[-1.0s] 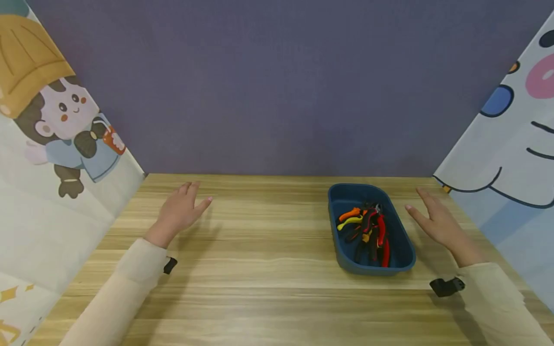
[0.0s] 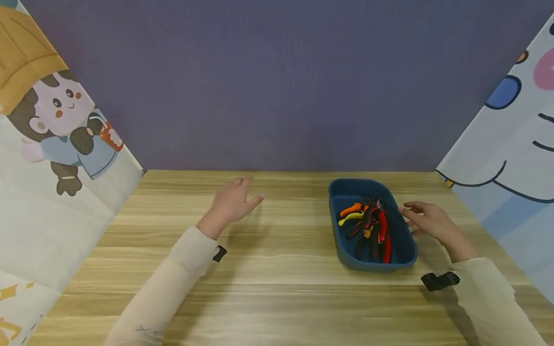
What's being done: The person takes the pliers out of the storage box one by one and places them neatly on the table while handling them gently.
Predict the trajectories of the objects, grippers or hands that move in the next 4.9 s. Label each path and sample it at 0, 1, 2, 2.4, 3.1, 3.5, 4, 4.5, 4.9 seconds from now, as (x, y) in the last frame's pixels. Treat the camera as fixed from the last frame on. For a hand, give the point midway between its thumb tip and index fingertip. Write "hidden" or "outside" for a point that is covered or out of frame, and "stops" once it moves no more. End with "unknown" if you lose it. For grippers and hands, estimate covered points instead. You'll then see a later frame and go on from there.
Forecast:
left hand: (259, 186) (320, 194) (372, 218) (388, 230) (394, 230) (395, 232) (396, 230) (395, 229) (392, 231)

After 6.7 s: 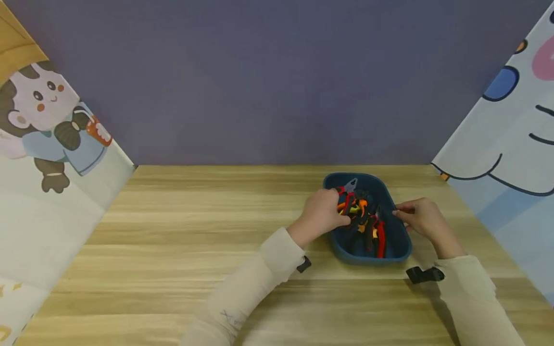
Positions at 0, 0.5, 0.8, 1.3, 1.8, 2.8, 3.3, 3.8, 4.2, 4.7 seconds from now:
red and black combination pliers: (345, 197) (333, 196) (326, 196) (319, 199) (310, 203) (304, 211) stops
left hand: (347, 218) (332, 218) (324, 215) (316, 216) (306, 221) (304, 226) (310, 232) stops

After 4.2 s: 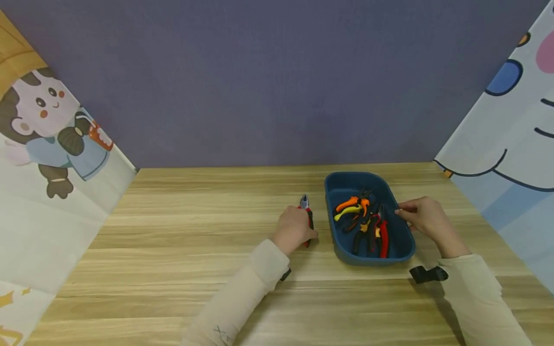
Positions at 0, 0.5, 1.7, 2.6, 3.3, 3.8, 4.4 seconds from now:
left hand: (312, 235) (312, 236) (312, 222) (339, 204) (364, 202) (370, 205) (373, 206)

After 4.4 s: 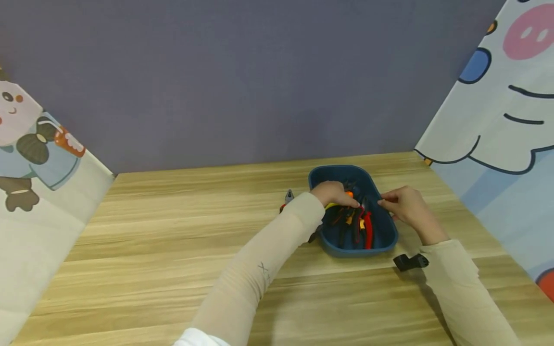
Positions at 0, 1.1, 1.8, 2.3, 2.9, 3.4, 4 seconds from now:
orange and black long-nose pliers: (345, 196) (345, 196) (344, 194) (344, 192) (345, 188) (340, 186) (325, 191)
left hand: (356, 199) (353, 206) (351, 201) (351, 200) (350, 197) (346, 198) (328, 205)

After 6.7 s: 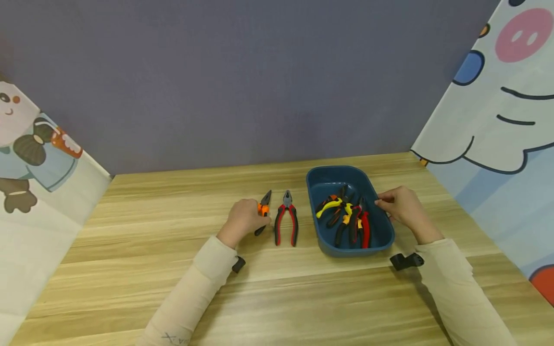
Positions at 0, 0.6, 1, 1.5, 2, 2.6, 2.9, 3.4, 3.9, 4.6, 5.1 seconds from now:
left hand: (264, 223) (268, 226) (270, 228) (269, 229) (268, 230) (267, 225) (269, 219) (283, 209) (306, 202) (340, 212) (354, 222)

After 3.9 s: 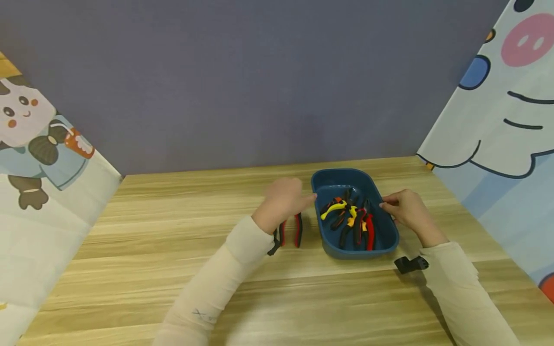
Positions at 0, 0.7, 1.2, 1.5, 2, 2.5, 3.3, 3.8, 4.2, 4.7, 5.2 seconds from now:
red-handled pliers: (366, 225) (366, 225) (366, 225) (366, 225) hidden hidden (366, 219) (366, 218) (364, 218) (362, 215) (357, 211)
left hand: (310, 203) (344, 213) (359, 224) (370, 226) (382, 227) (382, 234) (381, 233) (382, 234) (379, 235) (377, 233) (367, 231)

